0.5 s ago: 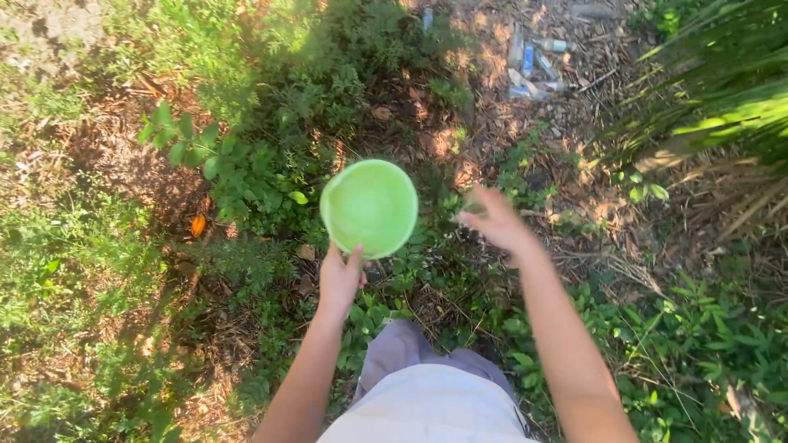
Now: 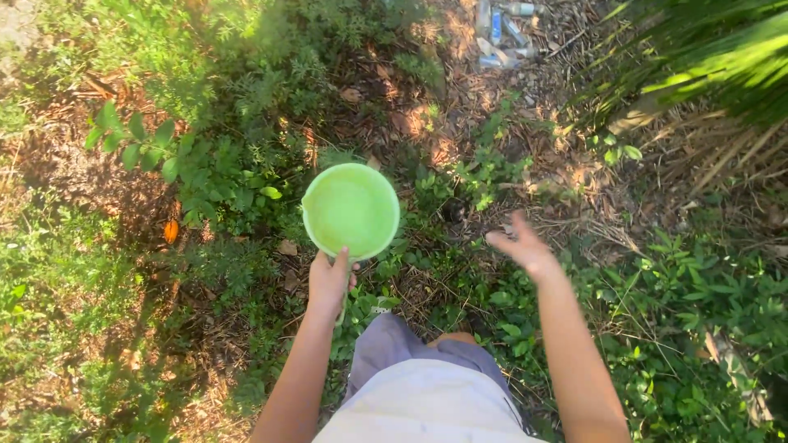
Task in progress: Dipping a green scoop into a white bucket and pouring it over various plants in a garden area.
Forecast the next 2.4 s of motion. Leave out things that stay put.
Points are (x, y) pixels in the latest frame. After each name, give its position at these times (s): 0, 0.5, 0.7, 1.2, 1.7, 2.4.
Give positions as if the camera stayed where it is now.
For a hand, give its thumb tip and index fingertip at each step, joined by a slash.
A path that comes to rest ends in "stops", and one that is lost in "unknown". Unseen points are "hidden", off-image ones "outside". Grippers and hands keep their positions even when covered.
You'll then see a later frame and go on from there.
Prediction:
green plastic scoop: (351, 213) (456, 220) (482, 224) (480, 234) (484, 232) (520, 236)
left hand: (345, 248)/(346, 249) (442, 258)/(450, 259) (428, 238)/(444, 253) (416, 231)/(433, 227) (424, 225)/(448, 219) (276, 186)/(243, 186)
right hand: (488, 237)/(516, 216) (464, 251)/(455, 250) (496, 254)/(490, 249) (502, 271)/(538, 239) (509, 273)/(544, 240) (534, 263)/(542, 252)

